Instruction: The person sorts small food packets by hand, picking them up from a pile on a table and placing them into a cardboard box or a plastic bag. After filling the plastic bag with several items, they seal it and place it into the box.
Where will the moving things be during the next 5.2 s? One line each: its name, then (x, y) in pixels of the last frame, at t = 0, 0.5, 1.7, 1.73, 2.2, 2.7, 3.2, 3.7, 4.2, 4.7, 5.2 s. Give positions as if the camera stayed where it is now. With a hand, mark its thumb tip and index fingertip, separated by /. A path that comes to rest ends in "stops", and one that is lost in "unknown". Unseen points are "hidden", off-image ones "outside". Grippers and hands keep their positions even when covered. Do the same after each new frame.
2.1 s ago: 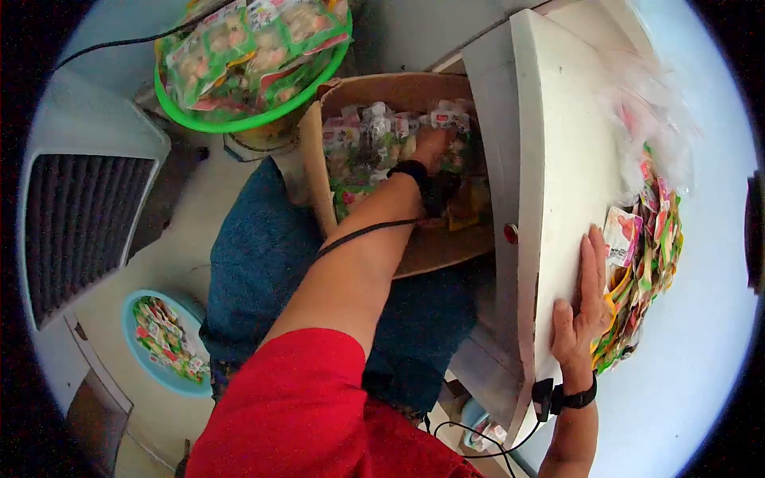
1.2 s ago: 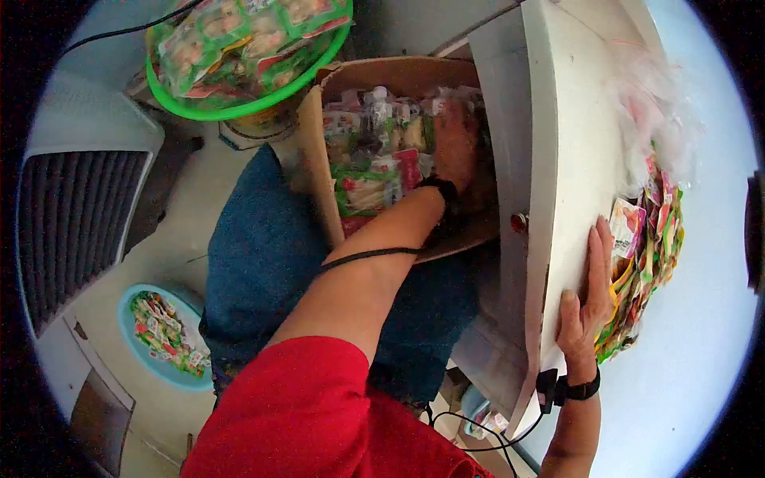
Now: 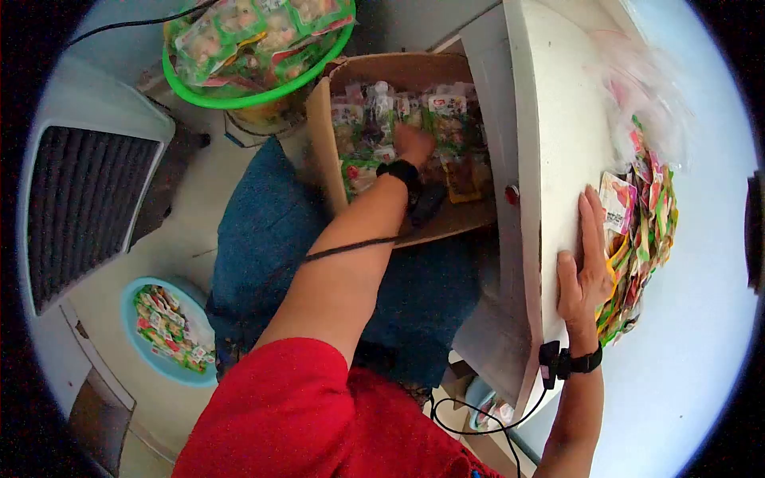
clear zip plastic bag: hidden hidden (657, 158) (657, 158) (667, 168) (657, 273) (598, 298) (588, 295) (603, 263) (580, 254) (607, 205)
left hand: (428, 133)/(419, 134) (456, 190)/(445, 184) (618, 162)/(647, 144) (617, 164)/(648, 150) (661, 164)/(666, 160) (662, 301)/(668, 275) (587, 295)/(573, 258) (531, 265)/(531, 253) (548, 225)/(536, 198) (507, 205)/(489, 198) (615, 283)/(631, 267)
right hand: (565, 252)/(586, 196) (563, 253)/(586, 199) (577, 264)/(596, 223) (575, 265)/(596, 224) (575, 261)/(597, 226) (656, 296)/(641, 272) (649, 294)/(645, 284) (629, 300)/(632, 302) (636, 289)/(635, 291) (632, 270)/(628, 273) (633, 242)/(619, 242)

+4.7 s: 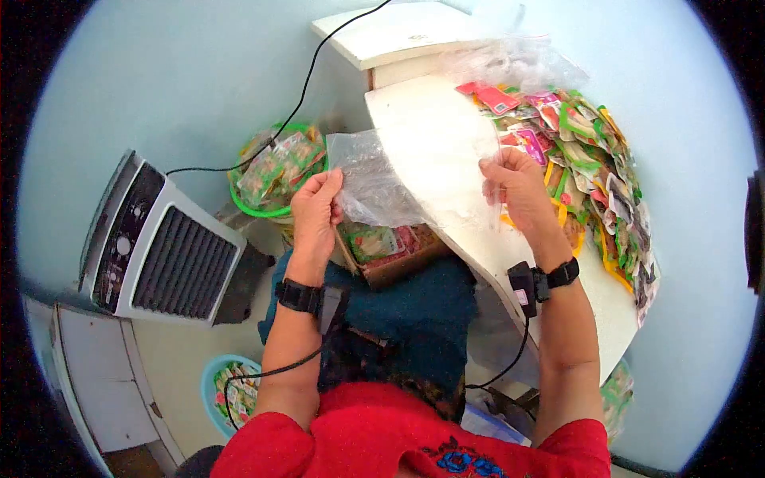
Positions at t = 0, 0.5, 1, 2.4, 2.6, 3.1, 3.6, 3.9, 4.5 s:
clear zip plastic bag: (412, 177) (435, 147) (448, 148) (456, 147) (460, 137) (459, 134) stops
left hand: (336, 173)/(339, 178) (471, 178)/(463, 158) (480, 186)/(475, 179) (443, 133)/(442, 129) (455, 138)/(452, 133) (464, 170)/(471, 152) (458, 172)/(476, 148) (464, 171)/(488, 142) (458, 177)/(485, 146)
right hand: (482, 161)/(491, 168) (496, 152)/(492, 163) (489, 160)/(488, 167) (470, 174)/(481, 185) (483, 168)/(505, 164) (481, 175)/(483, 139) (480, 178)/(476, 144) (488, 165)/(490, 144) (478, 182)/(477, 160)

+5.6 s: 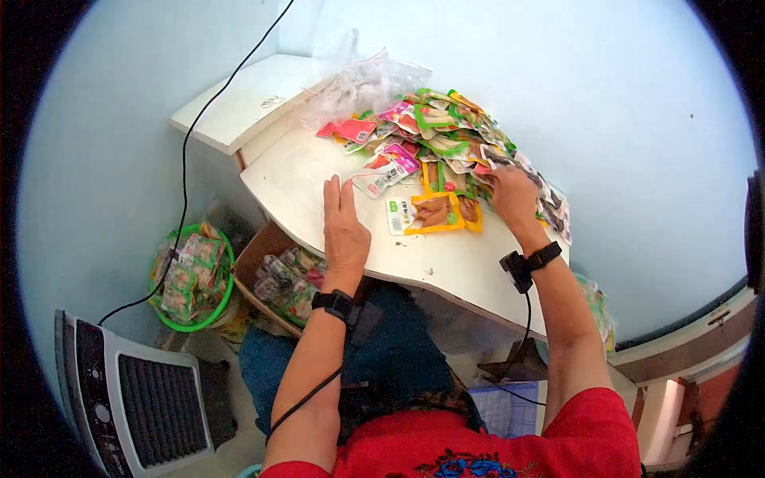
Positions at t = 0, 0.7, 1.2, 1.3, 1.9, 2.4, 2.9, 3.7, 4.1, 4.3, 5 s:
green-edged packet of pale food: hidden hidden hidden hidden (523, 199) (512, 196) (473, 231) (474, 245) (468, 226) (425, 210) (347, 192)
left hand: (348, 218)/(347, 181) (347, 217)/(348, 182) (346, 218)/(349, 180) (347, 218)/(349, 181) (346, 218)/(348, 180) (347, 219)/(349, 180) (347, 220)/(349, 181) (352, 218)/(352, 183) (351, 221)/(353, 180) (354, 220)/(356, 179) (367, 217)/(365, 177)
right hand: (499, 181)/(496, 174) (489, 193)/(489, 195) (563, 205)/(566, 197) (569, 210)/(574, 199) (537, 222)/(539, 208) (516, 208)/(521, 204) (495, 255)/(502, 268) (476, 233)/(480, 212) (484, 213)/(485, 212) (454, 208)/(449, 194) (370, 204)/(366, 187)

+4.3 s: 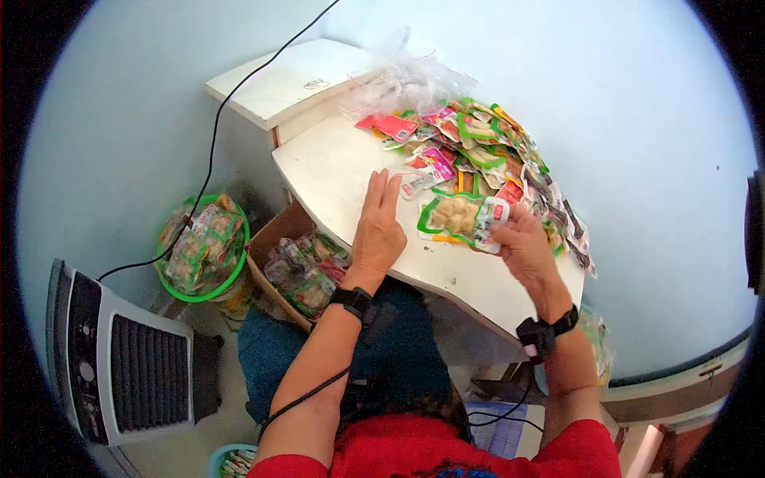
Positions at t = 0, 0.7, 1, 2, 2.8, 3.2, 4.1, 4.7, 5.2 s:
green-edged packet of pale food: (463, 220) (384, 189) (365, 180) (340, 187) stops
pink and white snack packet: (427, 171) (427, 171) (427, 171) (427, 171) (420, 166) (435, 147) (424, 200) (384, 170) (383, 170)
left hand: (387, 218)/(396, 177) (401, 217)/(406, 176) (400, 214)/(409, 175) (391, 220)/(399, 174) (387, 219)/(396, 172) (387, 218)/(396, 173) (395, 215)/(403, 175) (405, 214)/(407, 173) (396, 216)/(407, 176)
right hand: (489, 222)/(486, 207) (406, 205)/(403, 186) (393, 189)/(386, 180) (421, 203)/(411, 201) (430, 187)/(427, 151) (445, 163)/(448, 147) (429, 206)/(423, 191) (389, 181)/(379, 177) (394, 193)/(390, 192)

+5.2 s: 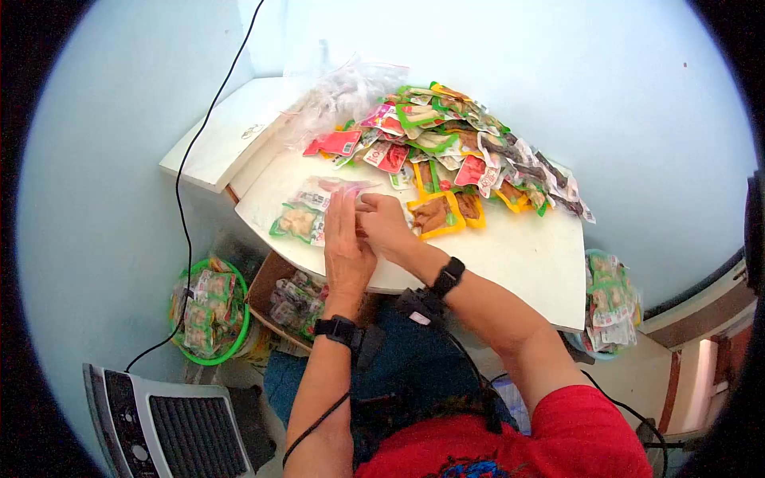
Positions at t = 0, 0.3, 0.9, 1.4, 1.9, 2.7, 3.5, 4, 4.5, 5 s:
yellow-edged packet of brown food: (433, 216) (433, 216) (425, 208) (447, 243) (383, 216) (325, 190) stops
clear packet of dark fish: (571, 202) (571, 202) (571, 202) (571, 202) (571, 202) (571, 202) (565, 195) (571, 211) (595, 225) (422, 230)
left hand: (357, 234)/(351, 193) (352, 241)/(351, 193) (351, 240)/(347, 194) (350, 241)/(346, 193) (353, 237)/(350, 193) (373, 226)/(349, 194) (352, 241)/(350, 194) stops
right hand: (352, 210)/(350, 210) (413, 222)/(397, 195) (418, 198)/(418, 197) (468, 229)/(458, 218) (402, 222)/(390, 204) (346, 193)/(336, 192) (574, 182)/(582, 172) (585, 226)/(586, 219) (617, 234)/(611, 227) (457, 232)/(450, 223)

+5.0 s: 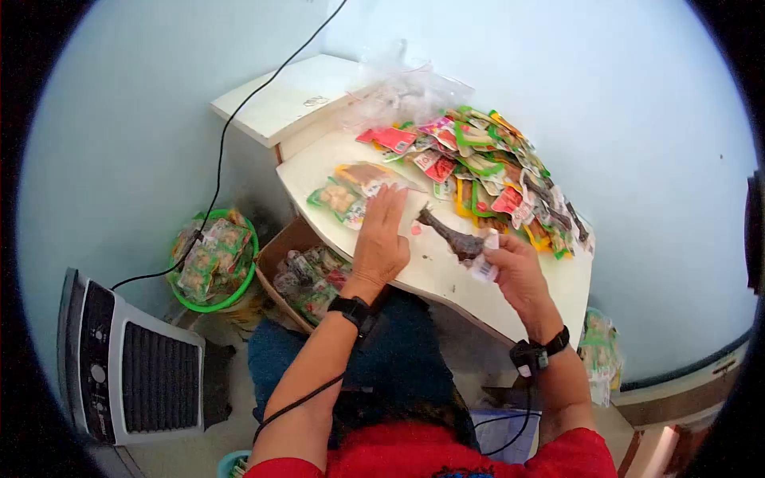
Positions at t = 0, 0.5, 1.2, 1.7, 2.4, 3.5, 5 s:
clear zip plastic bag: (354, 194) (350, 190) (350, 186) (363, 185) (373, 187) (413, 180) (470, 198)
green-edged packet of pale food: (338, 200) (338, 200) (338, 200) (338, 200) (338, 200) hidden (416, 245)
yellow-edged packet of brown food: (363, 177) (363, 177) (363, 177) (363, 177) (363, 177) hidden (435, 212)
clear packet of dark fish: (458, 239) (405, 216) (347, 189) (360, 187) (371, 188) (399, 186) (472, 227)
left hand: (394, 233)/(403, 190) (422, 231)/(403, 191) (423, 234)/(404, 192) (420, 231)/(408, 193) (414, 232)/(414, 205) (357, 179)/(361, 171) (455, 154)/(442, 141)
right hand: (487, 250)/(483, 241) (429, 221)/(425, 205) (384, 203)/(378, 199) (390, 216)/(389, 216) (423, 200)/(419, 191) (459, 162)/(457, 160) (506, 148)/(497, 154)

